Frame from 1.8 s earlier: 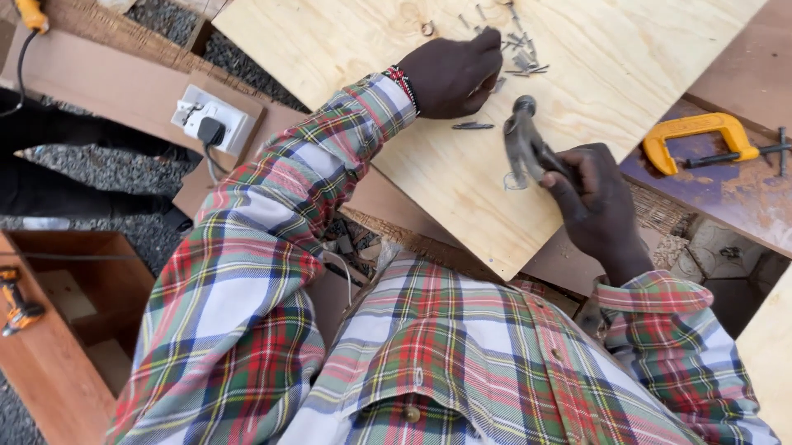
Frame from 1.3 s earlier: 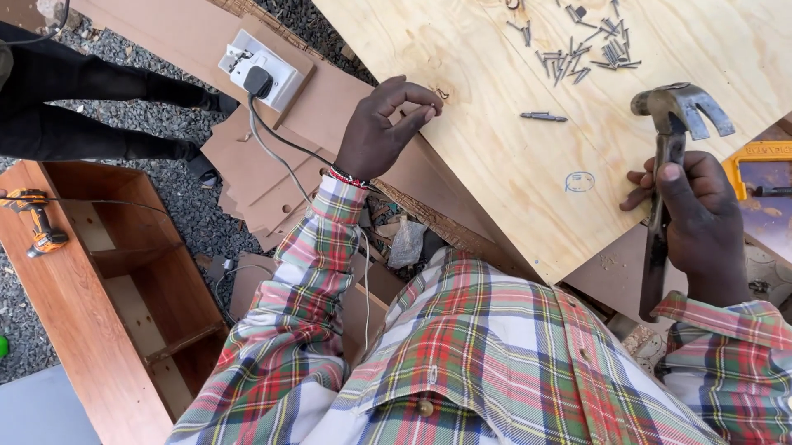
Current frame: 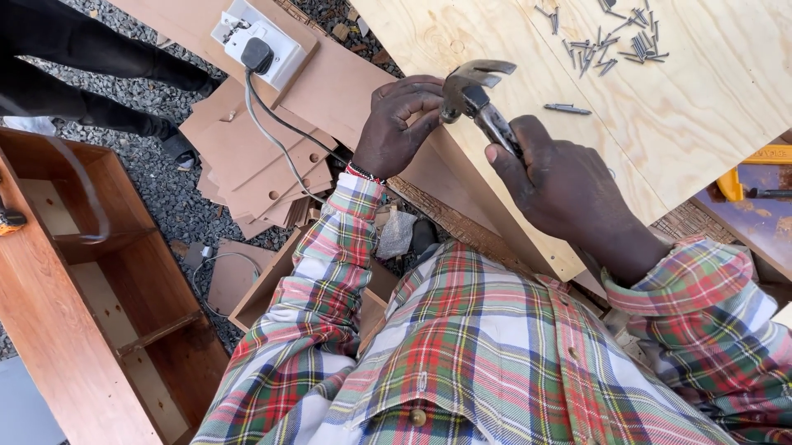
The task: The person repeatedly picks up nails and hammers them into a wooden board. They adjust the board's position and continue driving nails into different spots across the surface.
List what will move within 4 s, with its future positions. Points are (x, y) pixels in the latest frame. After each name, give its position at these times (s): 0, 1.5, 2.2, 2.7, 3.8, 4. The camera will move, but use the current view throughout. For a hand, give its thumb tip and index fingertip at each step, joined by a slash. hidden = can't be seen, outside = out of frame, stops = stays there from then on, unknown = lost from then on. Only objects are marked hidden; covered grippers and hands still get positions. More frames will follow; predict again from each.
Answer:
steel claw hammer: (507, 140) (526, 142) (523, 144) (524, 143) (515, 141) (555, 117)
left hand: (448, 109)/(456, 106) (434, 61)/(437, 70) (432, 70)/(433, 49) (437, 55)/(443, 60) (437, 54)/(443, 53) (435, 73)/(436, 54)
right hand: (495, 153)/(518, 146) (518, 141)/(511, 151) (515, 147)/(511, 156) (515, 144)/(512, 155) (504, 157)/(530, 150) (533, 132)/(557, 132)

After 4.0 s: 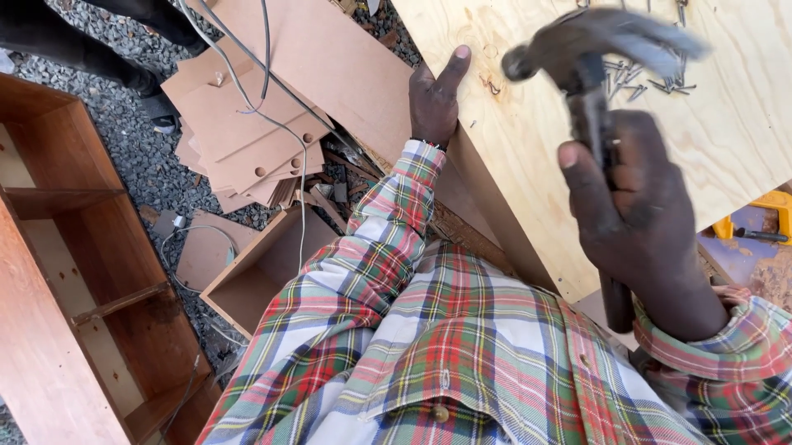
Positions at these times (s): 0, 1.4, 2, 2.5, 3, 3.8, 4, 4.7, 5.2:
steel claw hammer: (596, 138) (523, 169) (649, 229) (653, 223) (653, 224) (642, 233) (634, 232) (605, 231) (590, 225)
left hand: (458, 65)/(465, 46) (470, 51)/(472, 40) (476, 44)/outside (561, 2)/outside (503, 85)/(512, 90) (516, 178)/(516, 178) stops
right hand: (571, 152)/(593, 154) (510, 188)/(534, 170) (636, 231)/(616, 238) (639, 226)/(619, 228) (636, 227)/(621, 230) (622, 236)/(615, 237) (616, 236)/(609, 236) (589, 246)/(597, 245) (573, 251)/(588, 231)

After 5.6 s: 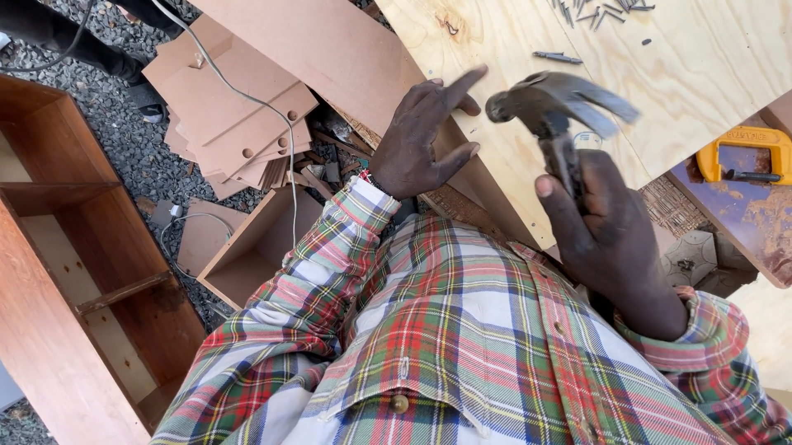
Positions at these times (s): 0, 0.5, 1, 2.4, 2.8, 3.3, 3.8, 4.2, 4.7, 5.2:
steel claw hammer: (563, 161) (541, 162) (538, 171) (632, 172) (627, 171) (625, 166) (615, 168) (609, 174) (581, 213) (621, 219)
left hand: (483, 142)/(477, 74) (484, 155)/(459, 59) (479, 163)/(463, 58) outside outside (507, 96)/(517, 95) (507, 171)/(518, 165) (507, 170)/(512, 168) (508, 170)/(512, 172) (504, 181)/(514, 167)
right hand: (547, 185)/(564, 185) (529, 181)/(549, 181) (529, 188)/(555, 188) (614, 175)/(595, 184) (612, 173)/(593, 183) (610, 175)/(591, 182) (603, 180)/(580, 183) (603, 185)/(579, 187) (570, 234)/(588, 238) (598, 247)/(616, 262)

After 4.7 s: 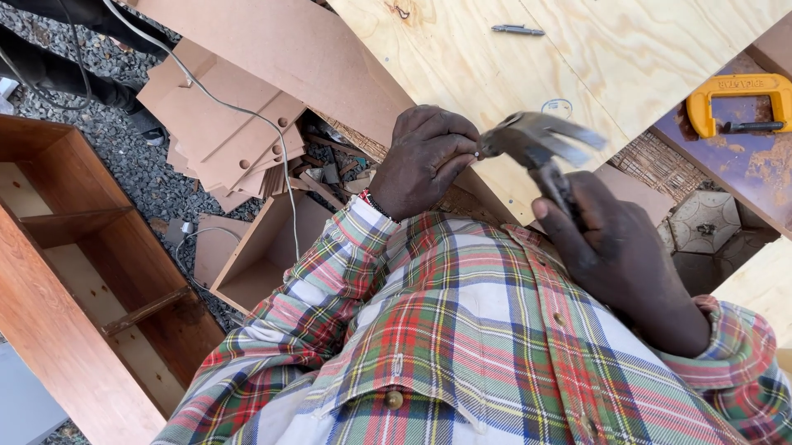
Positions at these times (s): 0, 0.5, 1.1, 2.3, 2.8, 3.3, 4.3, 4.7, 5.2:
steel claw hammer: (554, 188) (592, 188) (602, 198) (755, 166) (745, 72) (693, 168) (705, 183) (708, 190) (676, 185)
light plywood board: (544, 22) (544, 22) (544, 22) (544, 22) (589, 17) (650, 30) outside outside (667, 14)
small steel nail: hidden hidden hidden hidden hidden hidden hidden (630, 93) (662, 116)
left hand: (476, 152)/(482, 154) (475, 163)/(483, 148) (474, 175)/(465, 90) (517, 171)/(513, 121) (545, 191)/(478, 154) (446, 181)/(408, 150) (530, 19)/(520, 10) (610, 98)/(636, 75) (658, 118)/(667, 110)
right hand: (544, 210)/(566, 212) (570, 221)/(593, 234) (554, 214)/(553, 186) outside outside/(764, 21) (729, 84)/(729, 99) (715, 108)/(724, 135) (715, 99)/(699, 121) (682, 112)/(676, 122)

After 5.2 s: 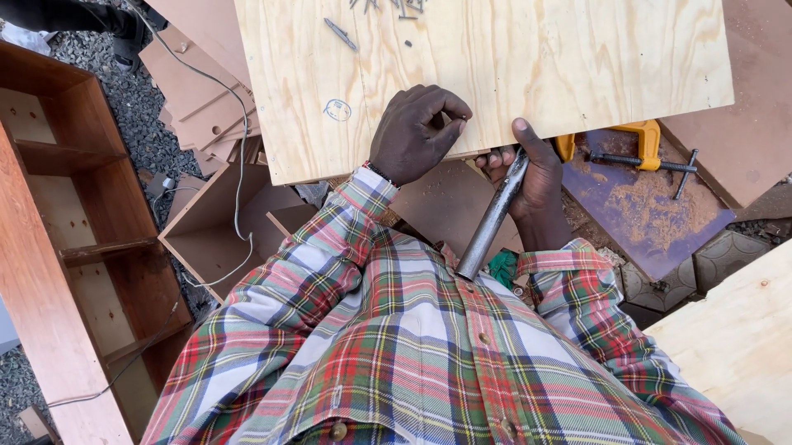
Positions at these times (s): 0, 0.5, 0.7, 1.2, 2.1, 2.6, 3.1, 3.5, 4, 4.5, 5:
steel claw hammer: (505, 195) (494, 188) (491, 190) (524, 200) (577, 184) (563, 189) (525, 159) (535, 155) stops
light plywood board: (476, 31) (478, 34) (478, 37) (481, 39) (462, 46) (449, 41) (462, 33) (457, 40) (445, 44) (409, 60) (425, 61)
left hand: (462, 121)/(467, 114) (462, 120)/(467, 115) (460, 131)/(467, 127) (459, 163)/(459, 162) (457, 163)/(458, 159) (454, 164)/(456, 162) (455, 157)/(456, 154) (450, 160)/(453, 156) (450, 153)/(454, 148) (446, 141)/(450, 144) (469, 120)/(475, 114)
right hand: (515, 128)/(513, 137) (517, 122)/(511, 140) (518, 119)/(513, 139) (541, 131)/(519, 143) (538, 197)/(526, 188) (545, 190)/(545, 173) (544, 144)/(542, 146) (509, 90)/(520, 84) (503, 95)/(527, 87) (497, 77)/(516, 71) (521, 71)/(524, 76)

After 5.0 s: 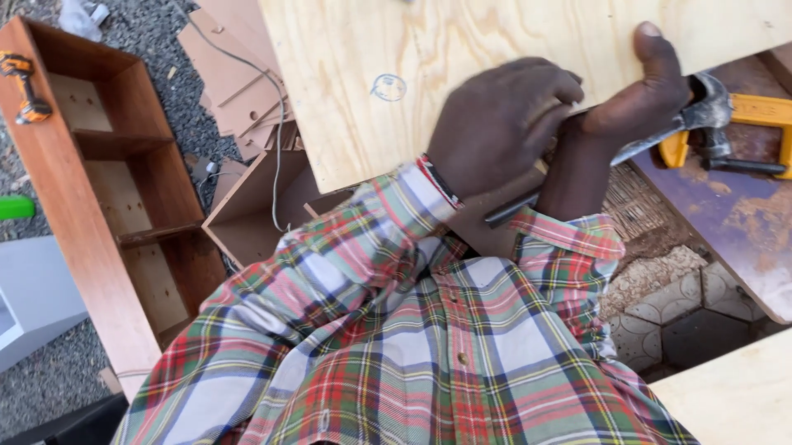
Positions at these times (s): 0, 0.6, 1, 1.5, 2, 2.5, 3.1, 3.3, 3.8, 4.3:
steel claw hammer: (637, 146) (637, 146) (637, 146) (617, 156) (745, 224) (668, 159) (664, 158) (651, 164) (629, 210) (605, 247)
light plywood board: (495, 25) outside outside outside stops
small steel nail: hidden (603, 36) (640, 6) (615, 55) (604, 56) (597, 59) (594, 58) (591, 59) stops
left hand: (565, 106)/(574, 97) (603, 44)/(602, 42) (650, 1)/(643, 13) (617, 59)/(614, 65) (608, 58)/(609, 63) (597, 56)/(599, 61) (594, 58)/(597, 63) (591, 57)/(591, 61) (587, 88)/(634, 15) (556, 133)/outside
right hand: (642, 31)/(642, 38) (634, 42)/(651, 41) (643, 42)/(670, 29) (598, 141)/(628, 169) (696, 224)/(688, 204) (622, 178)/(721, 94) (622, 179)/(701, 108) (604, 183)/(667, 122) (609, 203)/(640, 186) (669, 201)/(629, 220)

